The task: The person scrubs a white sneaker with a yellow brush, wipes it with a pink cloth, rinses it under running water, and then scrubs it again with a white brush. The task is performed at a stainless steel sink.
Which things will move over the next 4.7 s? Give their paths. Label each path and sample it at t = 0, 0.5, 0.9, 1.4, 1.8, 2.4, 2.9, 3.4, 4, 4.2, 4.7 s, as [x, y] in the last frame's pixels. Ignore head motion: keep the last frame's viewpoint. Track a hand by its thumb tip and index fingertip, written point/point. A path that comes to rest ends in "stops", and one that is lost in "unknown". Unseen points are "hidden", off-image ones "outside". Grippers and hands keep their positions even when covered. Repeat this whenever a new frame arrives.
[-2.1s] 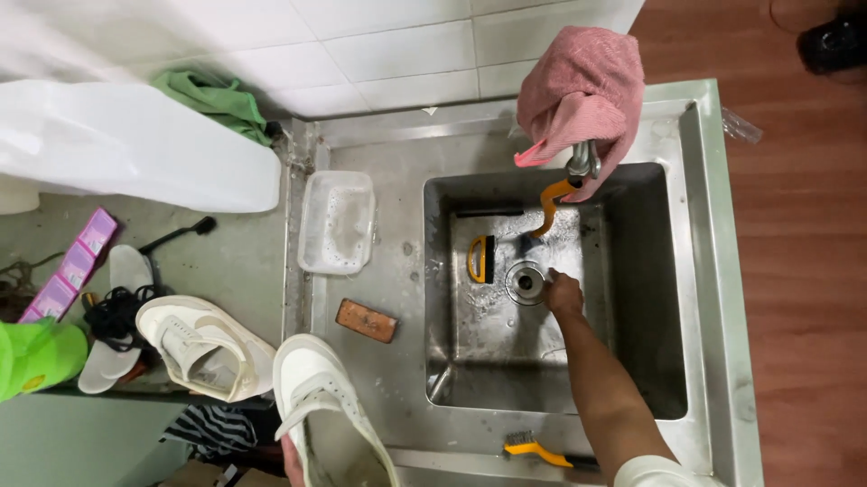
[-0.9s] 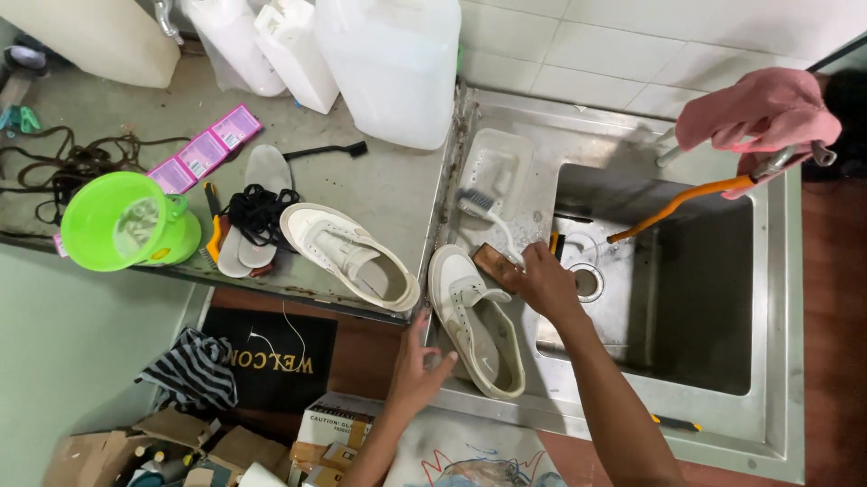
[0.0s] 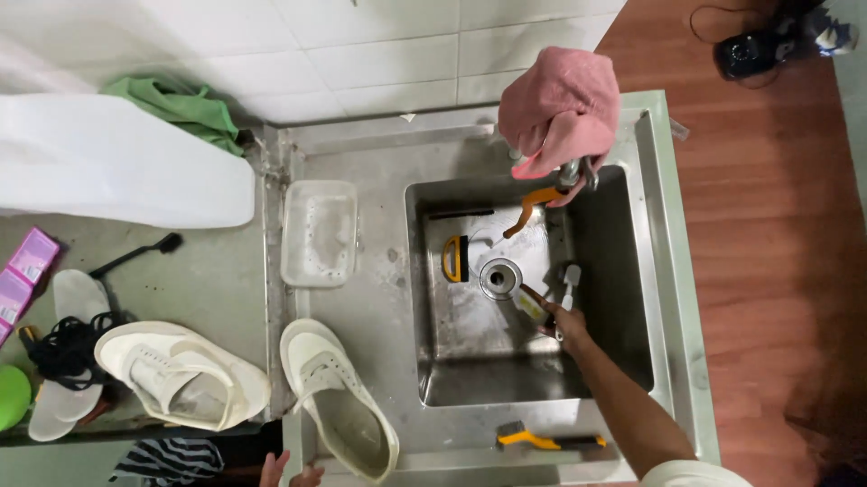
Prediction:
white long-handled brush with grey bristles: [568, 298] [523, 260] [513, 296] [480, 220] [506, 197] stops
brown wooden block brush: [534, 307] [503, 236] stops
orange faucet hose: [530, 203] [530, 203] [530, 203] [529, 197] [545, 186] stops
right hand: [541, 301]/[550, 308] [506, 273]/[509, 276] [526, 312]/[538, 313] [524, 240]/[510, 223] [532, 219]/[528, 203] [531, 222]/[526, 204] [533, 220]/[530, 204] [531, 217]/[533, 206] [536, 223]/[539, 213] stops

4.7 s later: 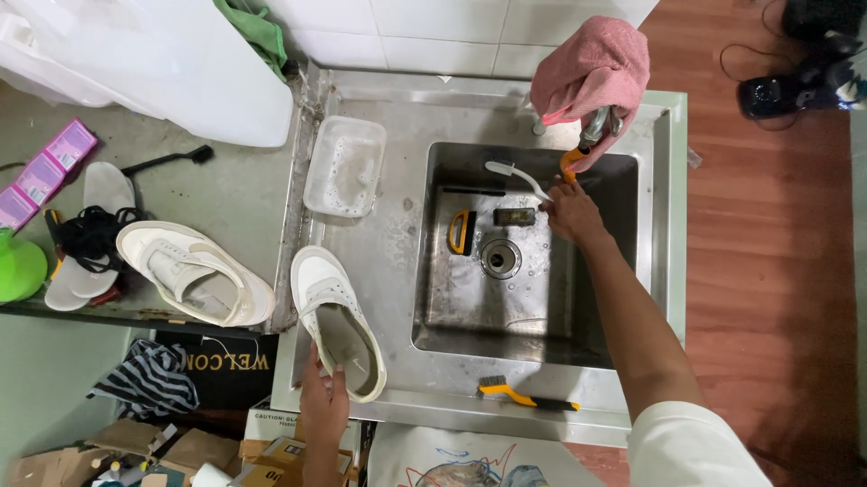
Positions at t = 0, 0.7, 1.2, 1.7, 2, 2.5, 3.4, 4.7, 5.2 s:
white sneaker: [337, 323] [338, 323] [338, 324] [338, 323] [339, 325] [337, 325] [337, 323] [355, 332] [349, 328]
white long-handled brush with grey bristles: [526, 177] [509, 177] [512, 175] [512, 177] [515, 177] [512, 176] [512, 183] [367, 208] [409, 398]
orange faucet hose: [566, 164] [555, 162] [556, 163] [556, 163] [558, 163] [555, 162] [555, 163] [536, 180] [536, 180]
left hand: [337, 369]/[314, 344] [338, 369]/[315, 344] [339, 368]/[315, 345] [338, 368]/[315, 345] [339, 369]/[315, 346] [338, 369]/[315, 346] [339, 369]/[314, 343] [355, 349]/[355, 304] [355, 355]/[357, 302]
right hand: [546, 204]/[549, 197] [527, 202]/[531, 197] [530, 200]/[534, 195] [528, 199]/[532, 195] [531, 200]/[534, 193] [528, 201]/[532, 197] [527, 205]/[532, 208] [380, 228]/[377, 206] [437, 430]/[429, 394]

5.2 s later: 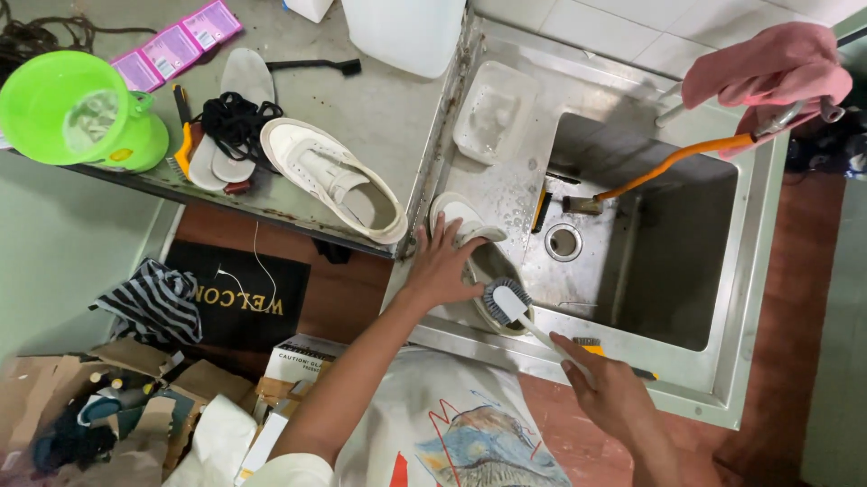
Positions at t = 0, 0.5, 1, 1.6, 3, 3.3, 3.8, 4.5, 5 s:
white long-handled brush with grey bristles: [539, 334] [494, 277] [490, 275] [495, 300] [528, 325] [517, 294] [545, 312] [519, 278] [515, 277]
left hand: [483, 289]/[485, 242] [480, 297]/[487, 238] [479, 302]/[487, 238] [486, 301]/[485, 242] [495, 306]/[493, 239] stops
right hand: [573, 365]/[559, 334] [510, 299]/[502, 275] [505, 299]/[496, 278] [513, 337]/[505, 307] [557, 358]/[550, 334] [543, 327]/[535, 306] [572, 348]/[569, 329] [542, 309]/[538, 296] [531, 302]/[529, 289]

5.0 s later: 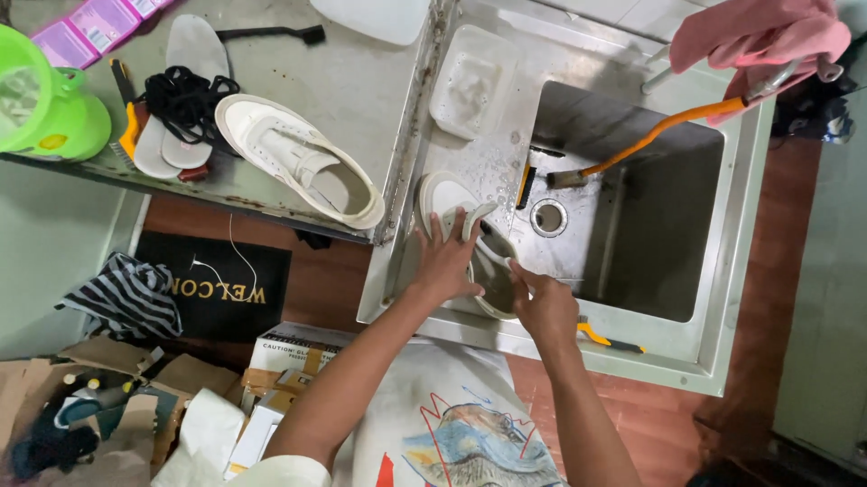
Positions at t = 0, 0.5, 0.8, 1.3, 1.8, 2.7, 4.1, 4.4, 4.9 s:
white long-handled brush with grey bristles: [499, 258] [507, 269] [508, 278] [492, 254] [476, 258] [485, 260] [476, 243] [498, 293] [517, 313]
left hand: [479, 295]/[477, 221] [480, 295]/[479, 222] [483, 298]/[482, 223] [481, 297]/[481, 221] [475, 293]/[480, 220] [481, 295]/[472, 215] [474, 292]/[474, 212] [473, 282]/[478, 213] [464, 274]/[466, 214]
right hand: [516, 283]/[514, 270] [530, 295]/[525, 277] [537, 307]/[536, 290] [510, 284]/[506, 267] [489, 287]/[480, 264] [498, 307]/[489, 274] [486, 294]/[477, 255] [516, 350]/[503, 311] [546, 343]/[522, 321]

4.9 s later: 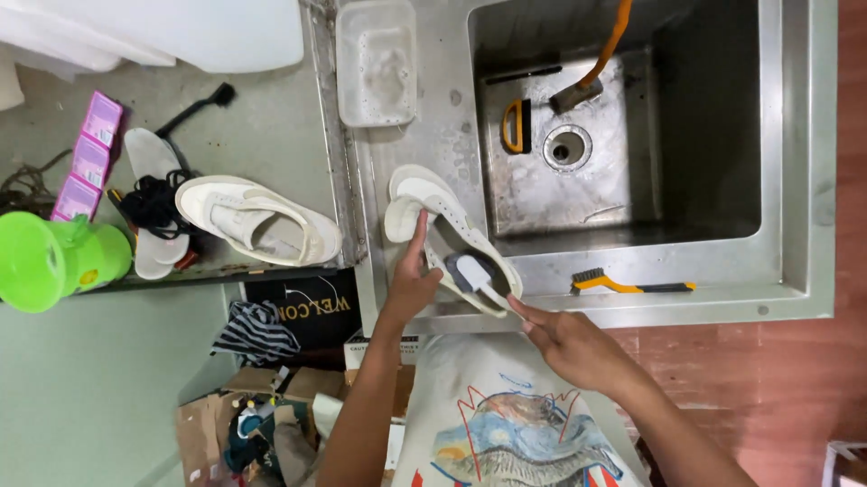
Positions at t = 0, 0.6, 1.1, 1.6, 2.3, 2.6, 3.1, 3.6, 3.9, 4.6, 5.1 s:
white long-handled brush with grey bristles: [496, 298] [450, 270] [432, 260] [443, 260] [474, 275] [469, 255] [486, 273] [494, 285] [491, 298] [483, 286] [477, 274]
left hand: [438, 268]/[424, 205] [431, 274]/[418, 211] [430, 273]/[406, 216] [433, 272]/[414, 213] [440, 272]/[420, 208] [454, 271]/[425, 204] [472, 285]/[426, 208] stops
right hand: [530, 325]/[508, 302] [486, 329]/[459, 282] [451, 306]/[439, 278] [459, 309]/[445, 276] [490, 332]/[471, 292] [477, 297]/[473, 247] [497, 303]/[489, 274] [509, 320]/[504, 287] [506, 327]/[499, 293] [498, 328]/[491, 291] [494, 314]/[493, 280]

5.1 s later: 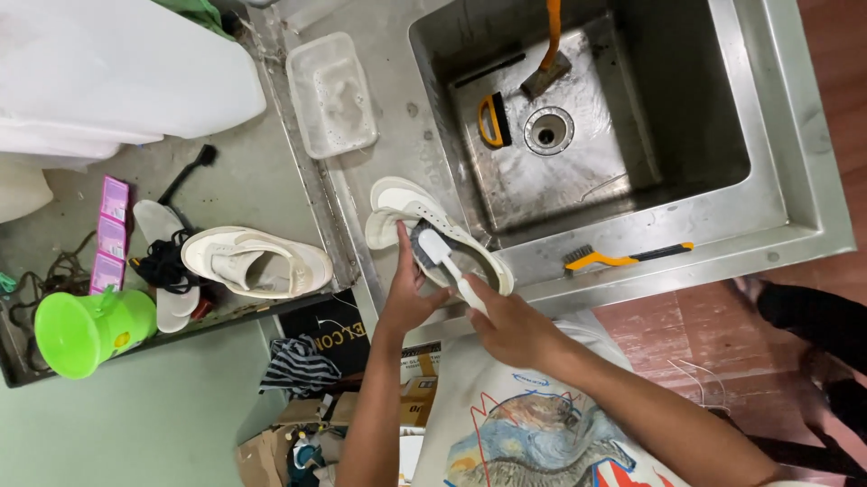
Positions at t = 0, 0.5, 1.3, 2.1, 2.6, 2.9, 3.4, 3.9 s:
white sneaker: [439, 241] [435, 238] [434, 241] [432, 241] [432, 238] [432, 242] [423, 261] [420, 252]
white long-handled brush with grey bristles: [455, 275] [452, 269] [455, 280] [456, 287] [482, 292] [514, 277] [560, 216] [551, 204]
left hand: [459, 288]/[399, 217] [457, 288]/[400, 217] [458, 290]/[396, 220] [456, 289]/[394, 220] [458, 291]/[394, 220] [433, 272]/[386, 223] [414, 303]/[363, 253] [468, 311]/[398, 266]
right hand: [476, 311]/[475, 277] [460, 299]/[461, 267] [465, 307]/[467, 272] [463, 321]/[464, 280] [503, 332]/[491, 293] [547, 337]/[533, 288] [569, 288]/[572, 287] [560, 271]/[568, 267]

